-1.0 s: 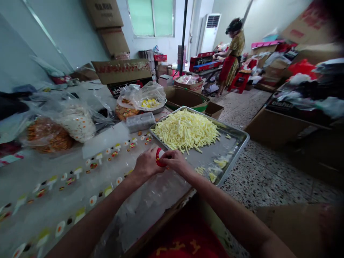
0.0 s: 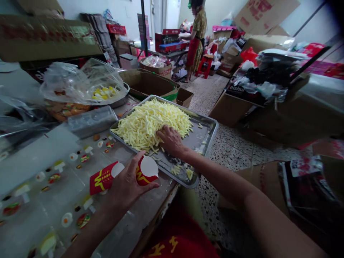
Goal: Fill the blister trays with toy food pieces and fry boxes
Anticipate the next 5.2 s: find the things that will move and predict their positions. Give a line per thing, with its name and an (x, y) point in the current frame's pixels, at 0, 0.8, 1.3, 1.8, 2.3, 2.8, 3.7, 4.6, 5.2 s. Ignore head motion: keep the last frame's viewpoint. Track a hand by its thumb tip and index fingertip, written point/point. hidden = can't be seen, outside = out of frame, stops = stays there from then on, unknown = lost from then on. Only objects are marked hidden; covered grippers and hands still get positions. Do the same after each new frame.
red fry box with yellow logo: (146, 171) (142, 173) (152, 173) (153, 169) (159, 168) (158, 140) (141, 142) (162, 155) (150, 137)
bunch of yellow toy fries: hidden hidden hidden hidden (184, 153) (170, 150) (137, 142) (161, 154) (148, 147)
left hand: (157, 180)/(144, 151) (156, 182)/(144, 159) (161, 184)/(152, 158) (163, 180)/(156, 154) (167, 179)/(158, 153) (170, 152)/(164, 135) (151, 150)/(138, 131) (166, 164)/(162, 147) (165, 145)/(157, 132)
right hand: (160, 142)/(156, 134) (188, 137)/(184, 135) (191, 156)/(188, 160) (190, 156)/(188, 155) (189, 154)/(187, 152) (167, 143)/(166, 146) (166, 153)/(165, 153) (168, 154)/(164, 155) (156, 137)/(151, 131)

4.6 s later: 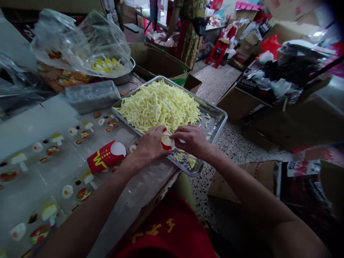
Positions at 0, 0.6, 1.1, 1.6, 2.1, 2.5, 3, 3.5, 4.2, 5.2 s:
red fry box with yellow logo: (167, 140) (158, 120) (143, 123) (131, 130) (129, 136) (145, 145) (153, 145) (105, 145) (121, 129) hidden
red fry box with yellow logo: (105, 157) (105, 157) (105, 157) (105, 157) (105, 157) (105, 157) (105, 157) (105, 157) (116, 154) (113, 144)
bunch of yellow toy fries: (166, 139) (153, 130) (141, 121) (129, 128) (127, 134) (143, 142) (152, 140) (135, 133) (115, 125) hidden
left hand: (171, 150)/(168, 132) (172, 130)/(165, 116) (157, 132)/(144, 113) (147, 140)/(133, 118) (144, 144)/(131, 122) (154, 155)/(146, 131) (160, 151)/(151, 133) (118, 151)/(104, 132) (114, 160)/(101, 131) (118, 152)/(110, 131)
right hand: (174, 140)/(170, 140) (165, 120)/(160, 113) (186, 149)/(184, 150) (172, 148)/(171, 147) (159, 141)/(161, 141) (164, 137)/(166, 138) (156, 145)/(151, 143) (107, 160)/(105, 164) (123, 128)/(120, 128) (119, 146)/(120, 149)

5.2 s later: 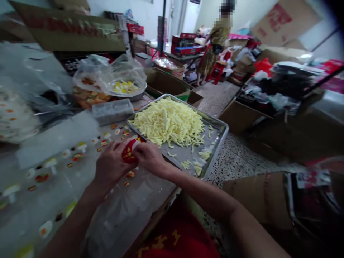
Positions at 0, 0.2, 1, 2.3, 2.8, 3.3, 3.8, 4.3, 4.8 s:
red fry box with yellow logo: (129, 152) (130, 147) (166, 150) (168, 155) (170, 156) (176, 149) (180, 139) (183, 128) (177, 130)
red fry box with yellow logo: hidden (144, 144) (137, 149) stops
bunch of yellow toy fries: hidden hidden hidden hidden (191, 152) (197, 142) (190, 139) (183, 136) (176, 133)
left hand: (135, 158)/(130, 140) (141, 154)/(133, 135) (175, 154)/(170, 131) (175, 160)/(172, 137) (177, 161)/(172, 138) (179, 155)/(178, 136) unknown
right hand: (137, 152)/(137, 155) (151, 147)/(152, 148) (200, 142)/(201, 138) (201, 147)/(200, 146) (194, 152)/(194, 152) (196, 144)/(196, 143) (189, 127)/(188, 131) (191, 126)/(189, 123) (204, 145)/(205, 143)

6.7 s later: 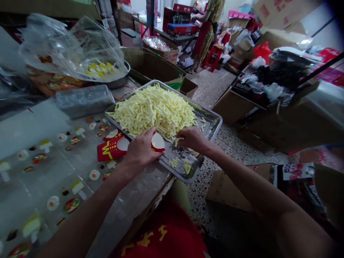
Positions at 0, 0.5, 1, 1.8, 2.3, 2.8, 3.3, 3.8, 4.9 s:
red fry box with yellow logo: (157, 143) (166, 142) (160, 140) (157, 135) (152, 137) (154, 136) (156, 138) (164, 141) (80, 137)
bunch of yellow toy fries: (155, 143) (167, 141) (163, 138) (157, 133) (152, 134) (153, 134) (154, 137) (162, 141) (66, 135)
left hand: (162, 151)/(157, 128) (172, 150)/(170, 131) (164, 142)/(164, 125) (168, 142)/(161, 119) (164, 144)/(155, 120) (165, 144)/(156, 121) (166, 146)/(159, 123) (169, 150)/(164, 128) (74, 149)/(53, 126)
right hand: (181, 141)/(176, 139) (174, 147)/(167, 149) (164, 137)/(161, 136) (200, 132)/(194, 132) (199, 129)/(197, 130) (207, 125)/(207, 124) (192, 135)/(190, 137) (181, 136)/(181, 138) (77, 142)/(78, 143)

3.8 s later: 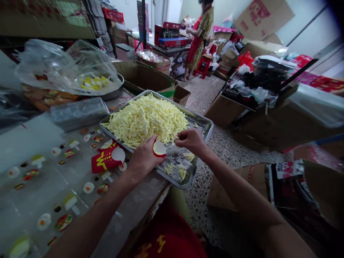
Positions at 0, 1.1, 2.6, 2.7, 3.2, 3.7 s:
red fry box with yellow logo: (159, 149) (74, 151) (81, 166) stops
red fry box with yellow logo: (107, 159) (107, 159) (112, 160) (115, 159) (130, 159) (134, 153)
bunch of yellow toy fries: (157, 149) (60, 150) hidden hidden hidden hidden
left hand: (164, 157)/(158, 136) (69, 163)/(48, 141) (120, 166)/(111, 145) (124, 168)/(115, 144) (136, 165)/(124, 146) (141, 160)/(128, 140)
right hand: (175, 143)/(175, 144) (72, 156)/(73, 156) (123, 154)/(126, 157) (125, 159)/(128, 160) (160, 140)/(158, 127) (185, 139)/(180, 135)

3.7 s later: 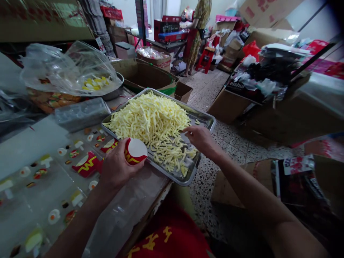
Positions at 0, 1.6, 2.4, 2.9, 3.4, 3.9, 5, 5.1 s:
red fry box with yellow logo: (135, 151) (133, 150) (147, 152) (153, 141) (155, 133) (140, 134) (148, 129) (145, 127)
left hand: (143, 158)/(129, 139) (146, 158)/(131, 140) (154, 160)/(145, 142) (154, 152)/(152, 133) (159, 141)/(155, 125) (148, 140)/(134, 122) (154, 137)/(145, 122) (152, 134)/(143, 119)
right hand: (186, 135)/(181, 132) (183, 157)/(179, 160) (178, 157)/(170, 152) (168, 142)/(169, 145) (157, 136)/(156, 139) (158, 153)/(162, 154) (150, 131)/(149, 135) (149, 127)/(147, 131)

